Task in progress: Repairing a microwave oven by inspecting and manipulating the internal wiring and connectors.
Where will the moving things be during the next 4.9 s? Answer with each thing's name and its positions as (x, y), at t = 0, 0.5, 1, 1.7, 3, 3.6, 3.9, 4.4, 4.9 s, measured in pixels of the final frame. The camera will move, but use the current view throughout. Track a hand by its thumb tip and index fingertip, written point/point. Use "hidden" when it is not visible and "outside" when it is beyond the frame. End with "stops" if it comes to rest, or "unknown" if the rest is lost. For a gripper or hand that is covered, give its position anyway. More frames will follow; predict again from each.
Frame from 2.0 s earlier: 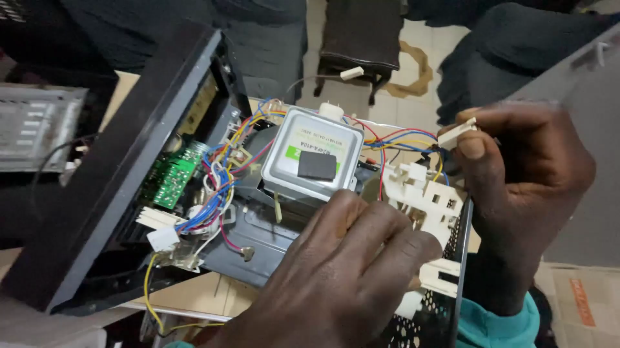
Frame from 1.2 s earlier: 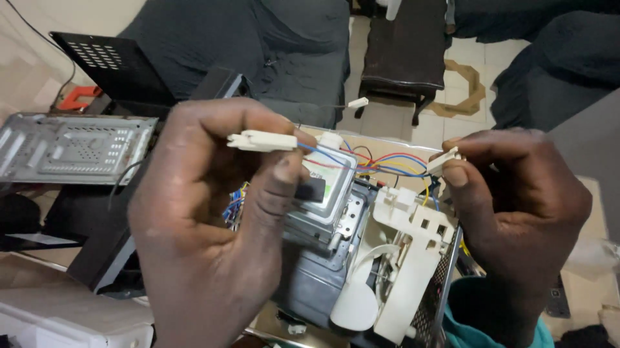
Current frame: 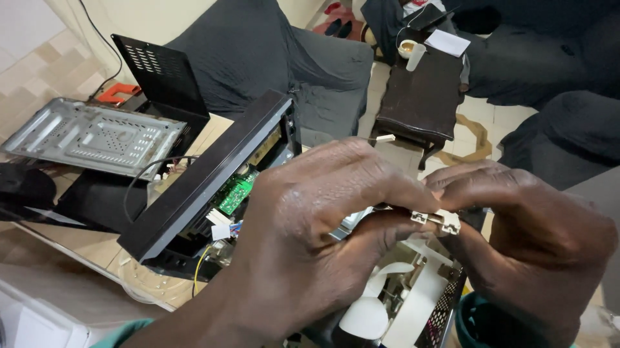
opened microwave oven: (276, 222) (276, 222) (308, 193) (271, 173) (295, 270) (292, 286) (300, 277) (302, 289) (294, 287)
white double connector with red and blue wires: (436, 220) (472, 148) (520, 153) outside outside outside outside outside hidden
white connector with blue wires: hidden (457, 204) outside outside outside outside outside outside hidden
left hand: (431, 214)/(433, 204) (237, 121)/(248, 90) (248, 118)/(265, 119) (201, 103)/(255, 72) (177, 250)/(202, 258) (124, 306)/(200, 253) (145, 289)/(203, 258) (159, 288)/(205, 263) (171, 291)/(205, 266)
right hand: (448, 224)/(442, 192) (467, 164)/(465, 170) (516, 160)/(463, 166) (512, 177)/(481, 199) outside/(368, 336) outside outside outside outside

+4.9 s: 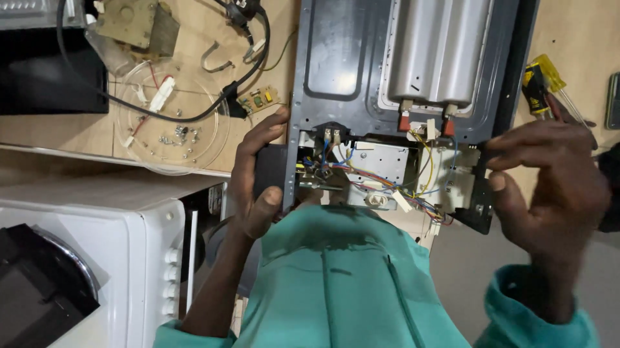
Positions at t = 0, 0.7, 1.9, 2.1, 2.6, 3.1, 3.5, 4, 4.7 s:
white connector with brown wire: (401, 201) (401, 201) (401, 201) (351, 174) (408, 127) (423, 160) stops
left hand: (275, 189)/(280, 130) (283, 184)/(269, 148) (351, 168)/(346, 165) (341, 159)/(341, 149) (350, 136)/(350, 142) (373, 178)/(370, 154) (374, 172)/(360, 148) (359, 170)/(372, 157) (370, 163)/(378, 147)
right hand: (491, 171)/(491, 165) (407, 199)/(402, 178) (427, 195)/(429, 189) (431, 195)/(432, 188) (424, 211)/(443, 201) (456, 214)/(481, 238) (465, 198)/(485, 193) (439, 161)/(458, 135) (473, 160)/(497, 132)

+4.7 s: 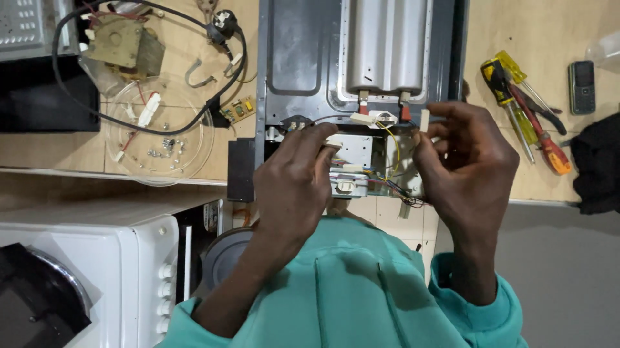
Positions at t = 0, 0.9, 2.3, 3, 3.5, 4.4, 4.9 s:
white connector with brown wire: (362, 119) (362, 119) (350, 101) (351, 114) (353, 126) (356, 117) (348, 145)
left hand: (331, 148)/(334, 130) (383, 174)/(384, 147) (359, 123)/(369, 101) (367, 122)/(363, 122) (343, 137)/(366, 117) (344, 142)/(377, 113) (352, 144)/(362, 108)
right hand: (419, 134)/(435, 105) (403, 154)/(439, 140) (404, 152)/(417, 148) (392, 149)/(393, 143) (386, 157)/(385, 151) (383, 159)/(381, 151) (384, 152)/(381, 146)

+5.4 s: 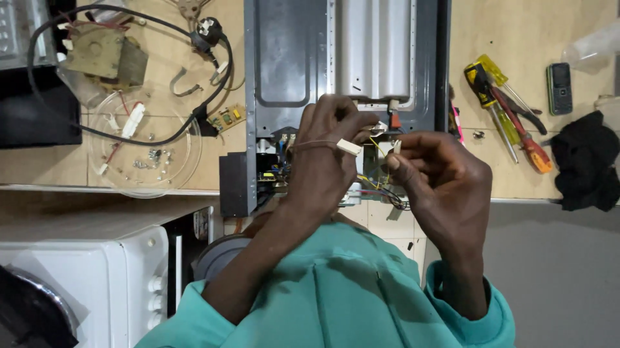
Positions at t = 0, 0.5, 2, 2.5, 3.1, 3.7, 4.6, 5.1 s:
white connector with blue wires: (396, 217) (396, 217) (396, 217) (396, 217) (396, 217) (400, 211) (406, 202) (420, 191)
left hand: (335, 155)/(376, 118) (332, 163)/(374, 121) (375, 157)/(377, 149) (352, 163)/(368, 147) (353, 162)/(374, 155) (393, 193)/(388, 190) (401, 190)/(398, 185) (398, 174)/(404, 170)
right hand: (387, 158)/(399, 143) (395, 166)/(389, 139) (388, 169)/(378, 139) (402, 171)/(397, 149) (391, 237)/(390, 226) (393, 217)/(389, 220) (396, 212)/(380, 218) (402, 211)/(387, 219)

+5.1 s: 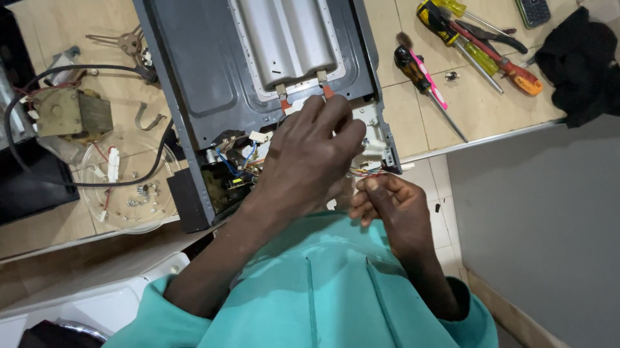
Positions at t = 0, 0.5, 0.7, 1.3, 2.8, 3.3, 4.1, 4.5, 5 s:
white connector with blue wires: (359, 156) (356, 135) (354, 140) (375, 145) (365, 136) (370, 137) (375, 167) (375, 168) (369, 170)
white connector with brown wire: (258, 137) (258, 137) (258, 137) (258, 137) (258, 137) (258, 137) (258, 128) (260, 127) (274, 136)
left hand: (346, 144)/(345, 139) (339, 136)/(338, 140) (334, 138)/(338, 140) (321, 172)/(315, 159) (273, 170)/(266, 150) (285, 156)/(298, 143) (279, 141)/(290, 136) (267, 157)/(276, 137) (274, 149)/(274, 135)
right hand: (367, 180)/(357, 192) (379, 164)/(396, 127) (362, 142)/(353, 125) (378, 138)/(387, 149) (362, 143)/(379, 131) (361, 143)/(387, 131) (358, 167)/(363, 158) (343, 168)/(348, 158) (339, 165)/(344, 160)

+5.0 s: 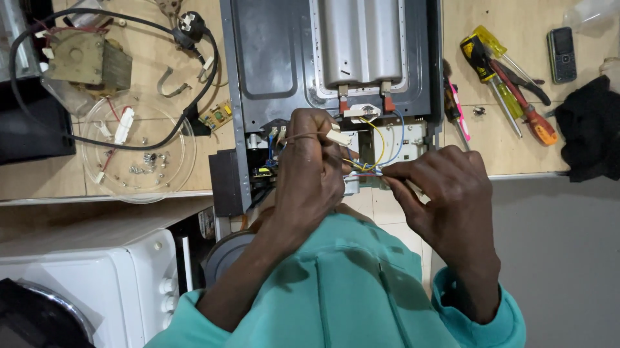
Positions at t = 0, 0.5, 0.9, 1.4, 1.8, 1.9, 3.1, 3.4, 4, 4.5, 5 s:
white connector with brown wire: (338, 138) (338, 138) (333, 141) (351, 131) (348, 129) (348, 130) (339, 105) (346, 110) (353, 117) stops
left hand: (322, 149)/(330, 136) (342, 147)/(341, 130) (327, 168)/(341, 142) (238, 191)/(244, 180) (276, 153)/(272, 132) (276, 149)/(275, 132) (272, 137)/(277, 129) (273, 162)/(265, 158) (307, 160)/(291, 146) (305, 155)/(291, 141) (304, 157)/(292, 156)
right hand: (385, 178)/(390, 174) (391, 203)/(405, 170) (325, 161)/(331, 123) (345, 132)/(353, 121) (344, 134)/(342, 116) (342, 131)/(339, 115) (343, 113)/(338, 98) (345, 115)/(347, 99) (350, 123)/(347, 105) (356, 130)/(356, 110) (382, 143)/(384, 131)

